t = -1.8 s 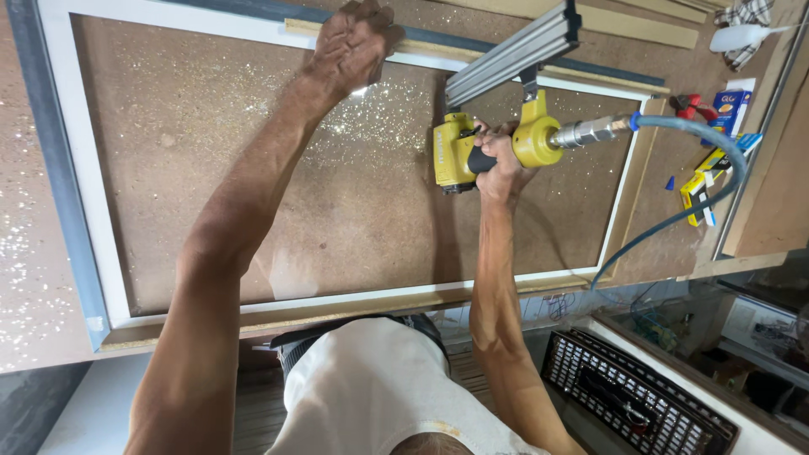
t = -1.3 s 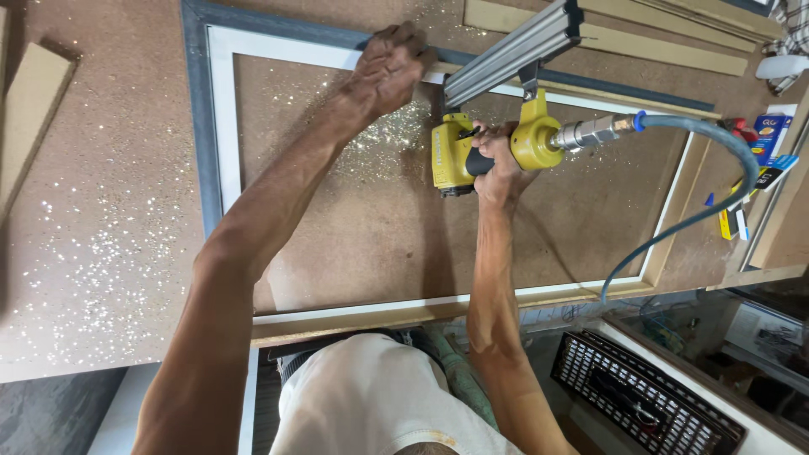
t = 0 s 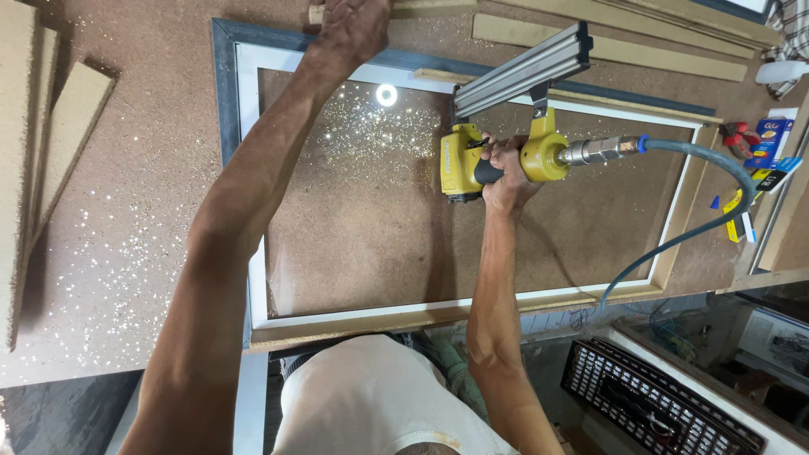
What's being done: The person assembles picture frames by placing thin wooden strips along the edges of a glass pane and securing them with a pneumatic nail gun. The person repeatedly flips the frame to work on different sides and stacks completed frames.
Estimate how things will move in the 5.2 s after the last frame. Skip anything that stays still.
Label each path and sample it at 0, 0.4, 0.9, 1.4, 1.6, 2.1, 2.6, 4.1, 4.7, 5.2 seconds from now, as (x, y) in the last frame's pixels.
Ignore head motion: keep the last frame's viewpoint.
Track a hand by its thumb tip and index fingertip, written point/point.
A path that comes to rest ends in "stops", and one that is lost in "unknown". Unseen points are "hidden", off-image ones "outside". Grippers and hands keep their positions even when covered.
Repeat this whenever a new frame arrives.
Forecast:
yellow pneumatic nail gun: (503, 147) (493, 145) (487, 150) (487, 141) (479, 147) (445, 149) (443, 160) (397, 156) (385, 108) (359, 98)
short wooden strip: hidden outside (346, 71) (351, 66) (355, 67) (352, 71) (349, 76) (343, 77) (302, 85) (302, 85)
short wooden strip: hidden hidden hidden hidden hidden hidden hidden hidden (58, 154) (121, 129)
right hand: (499, 152)/(513, 145) (490, 142)/(506, 133) (484, 149)/(498, 136) (486, 138)/(502, 126) (476, 146)/(493, 134) (443, 150)/(454, 145) (441, 163)/(454, 158) (397, 163)/(410, 146) (386, 113)/(395, 96) (350, 94)/(354, 72)

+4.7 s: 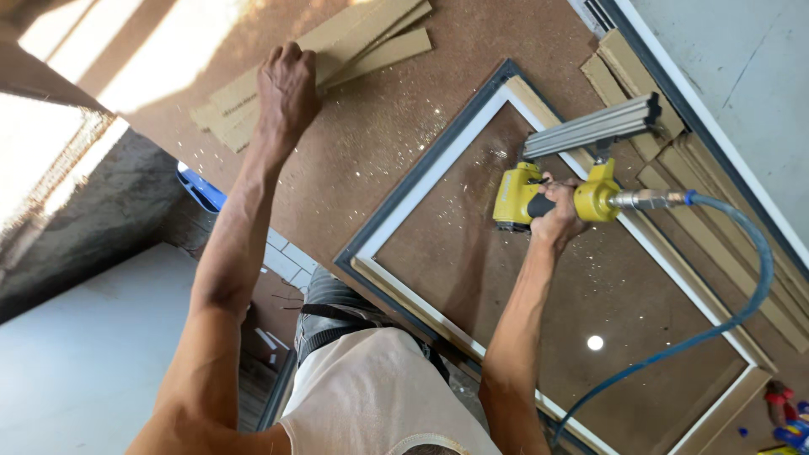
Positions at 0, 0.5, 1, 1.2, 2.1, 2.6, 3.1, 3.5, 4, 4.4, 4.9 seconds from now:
yellow pneumatic nail gun: (559, 185) (555, 172) (558, 179) (560, 178) (575, 132) (576, 132) (542, 163) (530, 165) (528, 171) (480, 228) (457, 240)
short wooden strip: (322, 57) (380, 72) (430, 158) (432, 149) (434, 150) (433, 155) (435, 161) (434, 160) (434, 161) (438, 159) (439, 149)
left hand: (319, 84)/(312, 64) (362, 95)/(362, 97) (422, 169)/(426, 148) (426, 163)/(427, 141) (423, 164)/(433, 136) (424, 164)/(434, 140) (432, 160)/(437, 137) (440, 160)/(437, 134) (433, 158)/(437, 133) (382, 220)/(385, 206) (388, 216)/(388, 198)
right hand: (557, 188)/(573, 181) (549, 158)/(563, 146) (553, 166)/(565, 158) (555, 169)/(568, 159) (575, 138)/(577, 137) (579, 137)/(582, 133) (550, 180)/(550, 174) (539, 182)/(540, 176) (538, 191)/(540, 189) (491, 238)/(494, 235) (472, 248)/(475, 246)

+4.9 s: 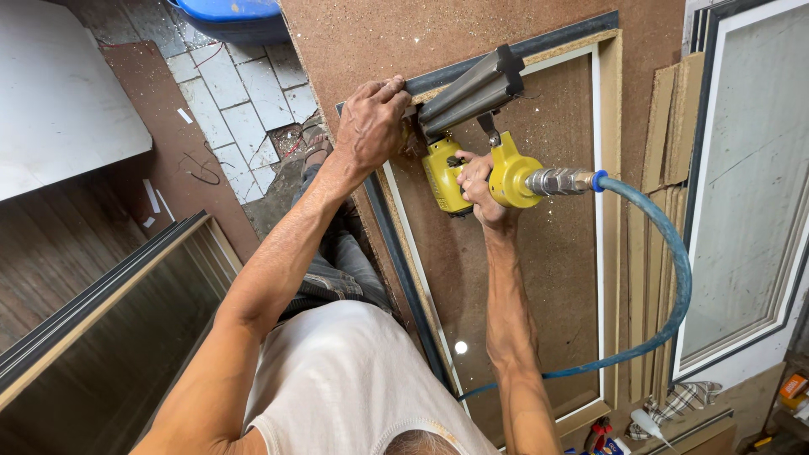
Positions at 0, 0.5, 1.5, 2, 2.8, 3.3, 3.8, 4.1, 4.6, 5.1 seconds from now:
yellow pneumatic nail gun: (477, 157) (477, 160) outside outside outside stops
grey-edged picture frame with glass: (506, 253) (506, 253) (480, 275) (492, 293) (503, 306) (514, 321) (488, 394) (388, 409) (245, 444) (216, 375)
short wooden strip: (487, 70) (486, 69) (450, 27) hidden hidden hidden hidden hidden hidden hidden
left hand: (395, 111)/(405, 92) (394, 114)/(404, 93) (401, 76)/(400, 57) (584, 242)/(596, 224) (581, 217)/(562, 209) (534, 197)/(522, 185) (444, 255)/(436, 239) (426, 302)/(414, 286) outside/(364, 427) outside/(254, 440)
right hand: (473, 181)/(478, 180) (472, 189)/(478, 187) outside outside (374, 352)/(388, 348) (381, 404)/(390, 367) outside outside outside (97, 344)/(97, 347)

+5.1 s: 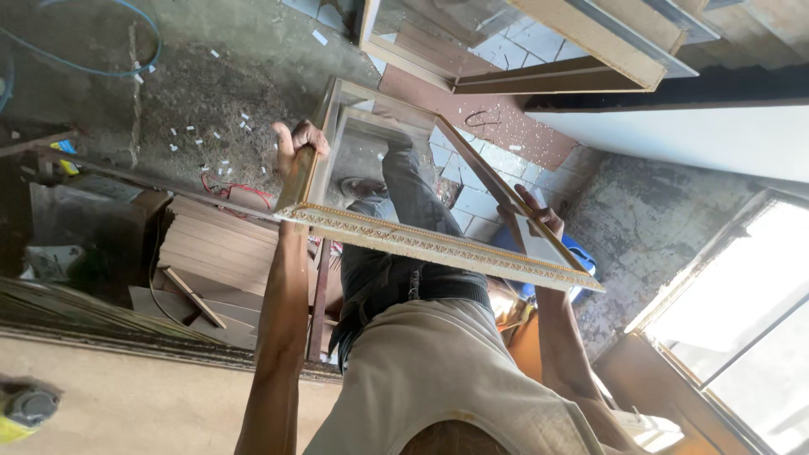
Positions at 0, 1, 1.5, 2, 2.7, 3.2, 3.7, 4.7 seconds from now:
grey-edged picture frame with glass: (411, 183) (489, 56) (489, 56) hidden hidden hidden hidden hidden
grey-edged picture frame with glass: outside outside outside outside outside outside outside (322, 414)
left hand: (271, 123)/(313, 152) outside/(283, 3) (255, 372)/(255, 365) outside outside unknown
right hand: (535, 215)/(533, 212) (534, 104)/(513, 104) (140, 158)/(145, 163) outside outside outside (40, 408)/(38, 399) (226, 294)/(232, 284)

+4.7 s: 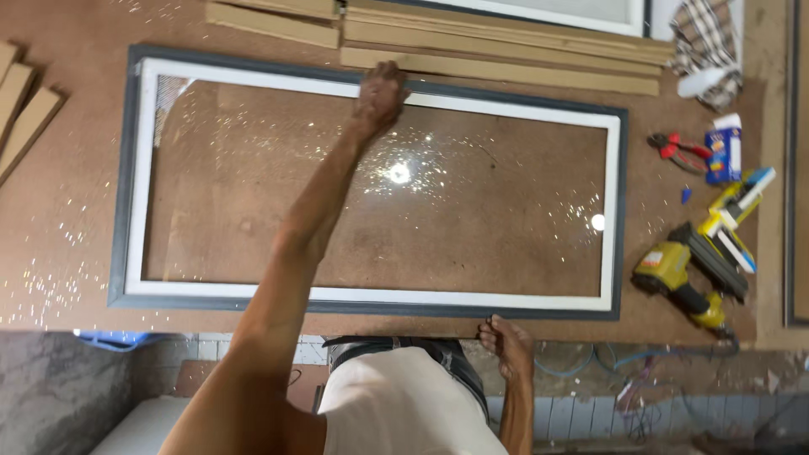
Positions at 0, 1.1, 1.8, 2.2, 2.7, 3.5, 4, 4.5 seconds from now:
yellow pneumatic nail gun: (686, 278) (697, 284) (701, 262) (698, 263) (699, 265) (703, 256) (641, 174) (640, 167)
long wooden strip: (503, 72) (492, 82) (465, 87) (440, 118) (448, 116) (444, 123) (432, 127) (433, 128)
left hand: (414, 85)/(409, 78) (452, 77)/(458, 73) (471, 92)/(467, 92) (434, 123)/(428, 126) (489, 123)/(491, 125) (519, 131)/(526, 133) (517, 135)/(530, 134) (515, 140)/(530, 137)
right hand: (496, 319)/(491, 322) (703, 299)/(703, 297) (688, 270)/(703, 272) (690, 268)/(704, 270) (688, 271)/(704, 274) (692, 273)/(711, 268) (625, 186)/(632, 184) (629, 185)/(636, 184)

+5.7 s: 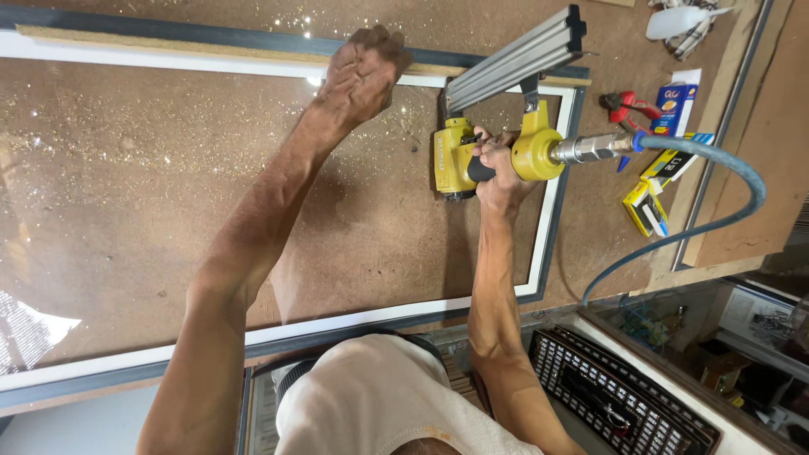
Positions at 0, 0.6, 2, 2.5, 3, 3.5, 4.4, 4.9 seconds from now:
yellow pneumatic nail gun: (497, 145) (486, 142) (388, 135) (388, 142) (275, 136) (245, 136) (245, 142) (255, 135)
long wooden strip: (322, 58) (324, 58) (336, 56) (332, 58) (281, 57) (303, 55) (319, 56) (319, 56)
left hand: (380, 58)/(395, 62) (388, 61)/(403, 57) (269, 36)/(284, 45) (272, 33)/(281, 42) (154, 34)/(171, 26) (182, 22)/(186, 19) outside outside
right hand: (491, 148)/(503, 138) (485, 147)/(490, 150) (387, 140)/(397, 131) (386, 147)/(398, 135) (271, 139)/(285, 121) (245, 141)/(257, 128) (244, 147)/(254, 137) (254, 137)/(260, 127)

